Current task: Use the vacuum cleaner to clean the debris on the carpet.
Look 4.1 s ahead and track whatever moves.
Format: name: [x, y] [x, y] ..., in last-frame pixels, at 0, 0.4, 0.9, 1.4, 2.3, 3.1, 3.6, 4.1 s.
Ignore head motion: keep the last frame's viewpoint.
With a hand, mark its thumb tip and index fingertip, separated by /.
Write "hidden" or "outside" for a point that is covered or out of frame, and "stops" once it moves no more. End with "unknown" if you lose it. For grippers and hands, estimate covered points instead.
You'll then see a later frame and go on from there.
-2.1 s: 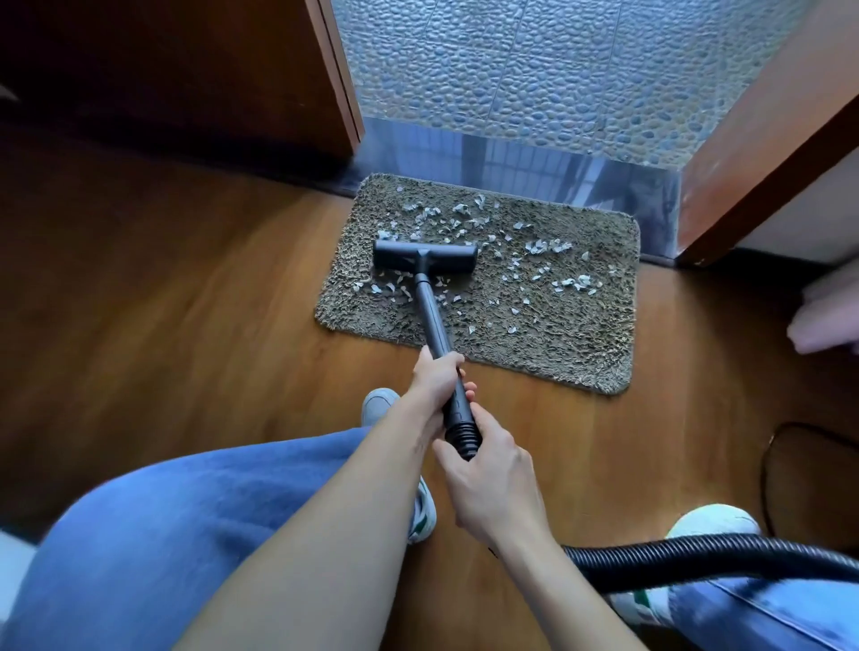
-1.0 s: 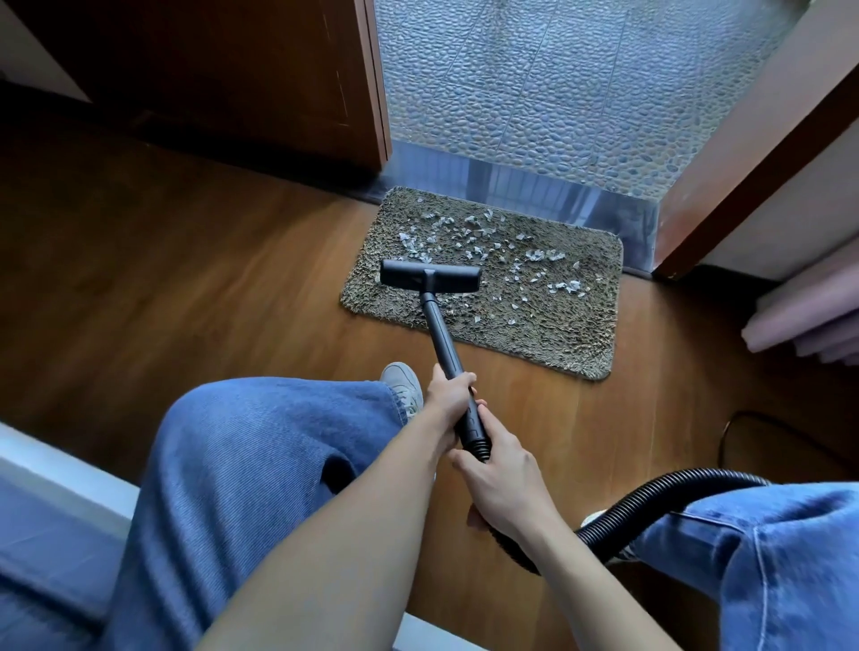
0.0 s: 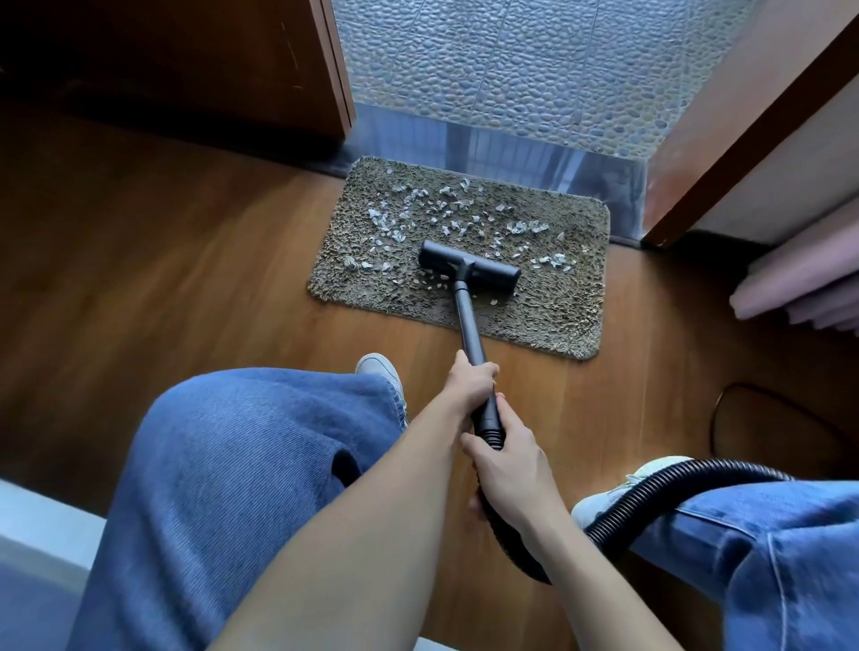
black vacuum wand with floor nozzle and hose: [472, 345] [462, 358] [445, 381] [447, 357] [453, 362] [457, 378] [447, 320] [405, 354]
left hand: [490, 374]/[481, 368] [479, 388]/[474, 384] [470, 409]/[462, 406] [474, 385]/[449, 371] [475, 399]/[458, 393] [478, 411]/[445, 383] [472, 351]/[447, 332] [437, 386]/[417, 370]
right hand: [466, 439]/[483, 383] [457, 463]/[479, 400] [452, 493]/[456, 435] [457, 460]/[468, 397] [458, 459]/[471, 443] [466, 475]/[476, 448] [463, 405]/[471, 386] [438, 473]/[456, 426]

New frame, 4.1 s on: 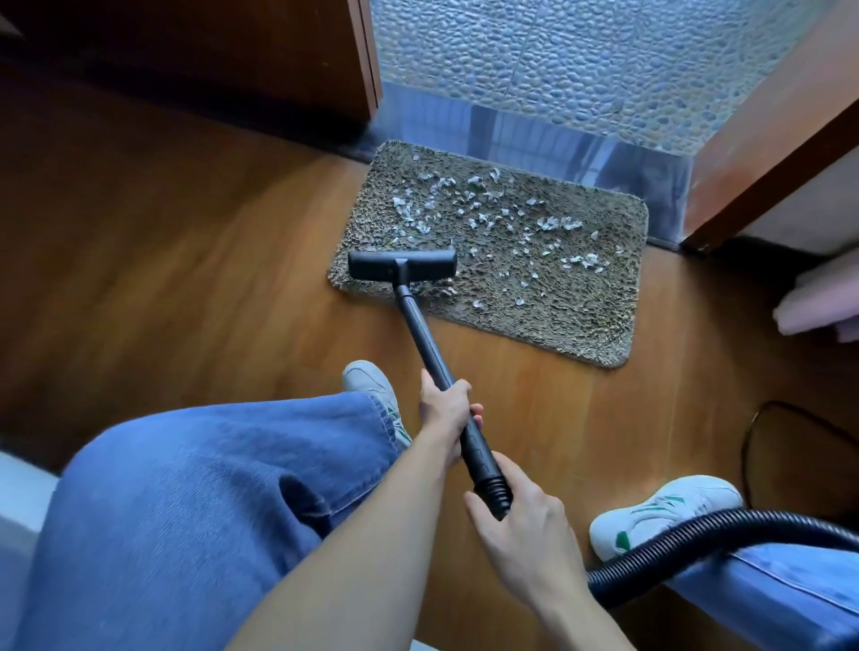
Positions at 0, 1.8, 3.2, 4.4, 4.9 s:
black vacuum wand with floor nozzle and hose: [434, 361] hidden [561, 401] [548, 417] [556, 371]

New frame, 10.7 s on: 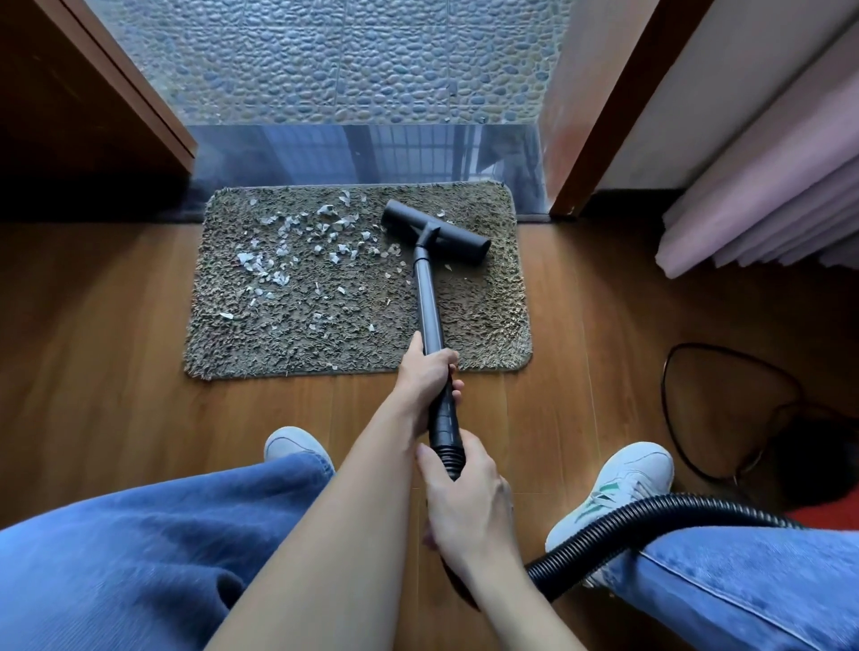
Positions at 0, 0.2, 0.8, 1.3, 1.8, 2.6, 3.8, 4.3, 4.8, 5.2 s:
black vacuum wand with floor nozzle and hose: [432, 332] [441, 319] [433, 344] [374, 433] [363, 392] [371, 329] [332, 332] [342, 304] [350, 279] [351, 278]
left hand: [452, 361]/[429, 331] [460, 348]/[435, 318] [452, 379]/[437, 354] [407, 465]/[400, 447] [396, 421]/[390, 410] [395, 361]/[383, 343] [361, 364]/[353, 349] [367, 330]/[361, 322] [373, 308]/[367, 299] [374, 307]/[368, 297]
right hand: [420, 438]/[427, 448] [431, 416]/[435, 427] [423, 452]/[433, 428] [379, 603]/[386, 557] [362, 539]/[388, 464] [377, 442]/[386, 406] [341, 436]/[358, 407] [348, 394]/[361, 374] [356, 366]/[366, 353] [357, 365]/[359, 364]

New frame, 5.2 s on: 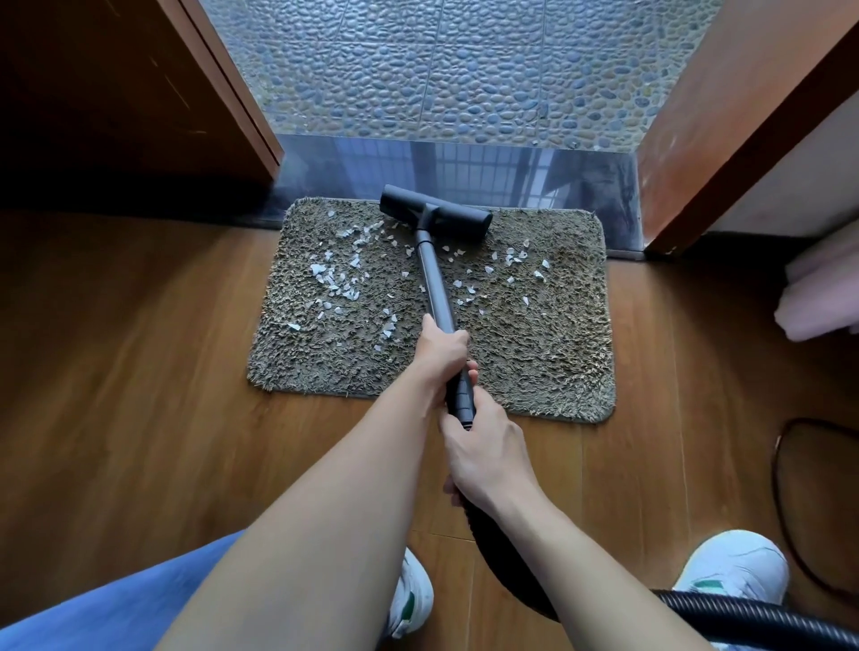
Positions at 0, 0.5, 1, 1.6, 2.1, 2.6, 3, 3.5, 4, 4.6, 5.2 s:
black vacuum wand with floor nozzle and hose: [442, 311] [422, 370] [410, 455] [380, 541] [399, 537] [412, 432] [416, 434] [384, 538] [389, 521] [402, 514] [405, 533]
left hand: [459, 342]/[451, 329] [444, 402]/[435, 385] [441, 497]/[425, 465] [431, 569]/[402, 524] [440, 568]/[412, 524] [441, 464]/[420, 435] [446, 467]/[427, 437] [433, 566]/[397, 516] [431, 550]/[389, 502] [451, 547]/[423, 504] [445, 576]/[397, 522]
right hand: [447, 413]/[446, 411] [435, 508]/[434, 505] outside/[425, 596] outside outside [431, 596]/[427, 602] [432, 599]/[430, 606] outside outside outside outside

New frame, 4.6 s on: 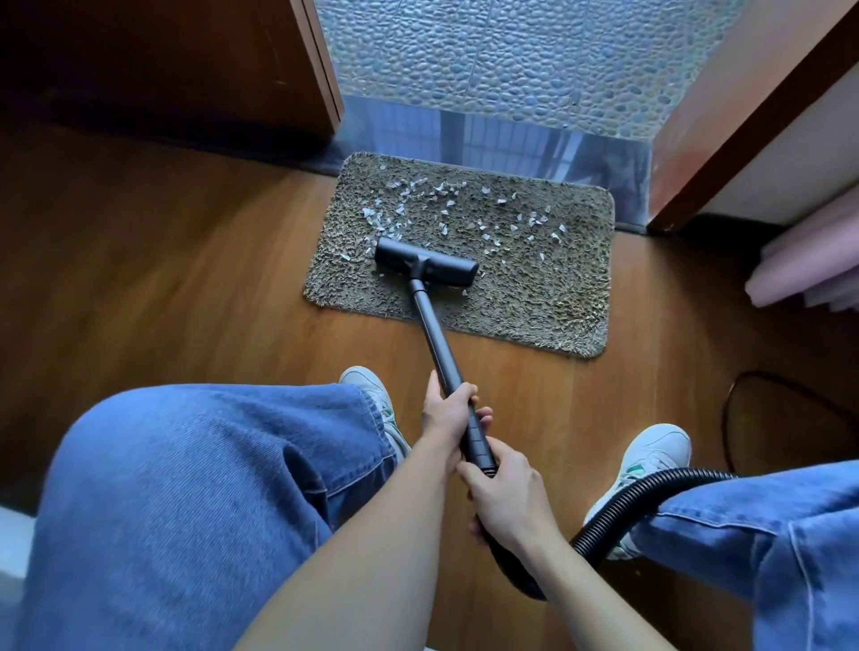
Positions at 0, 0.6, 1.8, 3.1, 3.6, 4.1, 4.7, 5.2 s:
black vacuum wand with floor nozzle and hose: [444, 364] [445, 378] [442, 404] [453, 408] [447, 397] [460, 429] [464, 446] [494, 432]
left hand: [474, 398]/[453, 375] [468, 416]/[432, 387] [470, 435]/[442, 410] [476, 440]/[437, 407] [468, 427]/[442, 402] [479, 458]/[447, 429] [487, 476]/[459, 448] [513, 469]/[488, 434]
right hand: [466, 464]/[464, 466] [465, 487]/[462, 492] [468, 521]/[469, 527] [479, 527]/[479, 539] [470, 505]/[472, 519] [484, 549]/[484, 563] [493, 578]/[494, 592] [512, 564]/[511, 578]

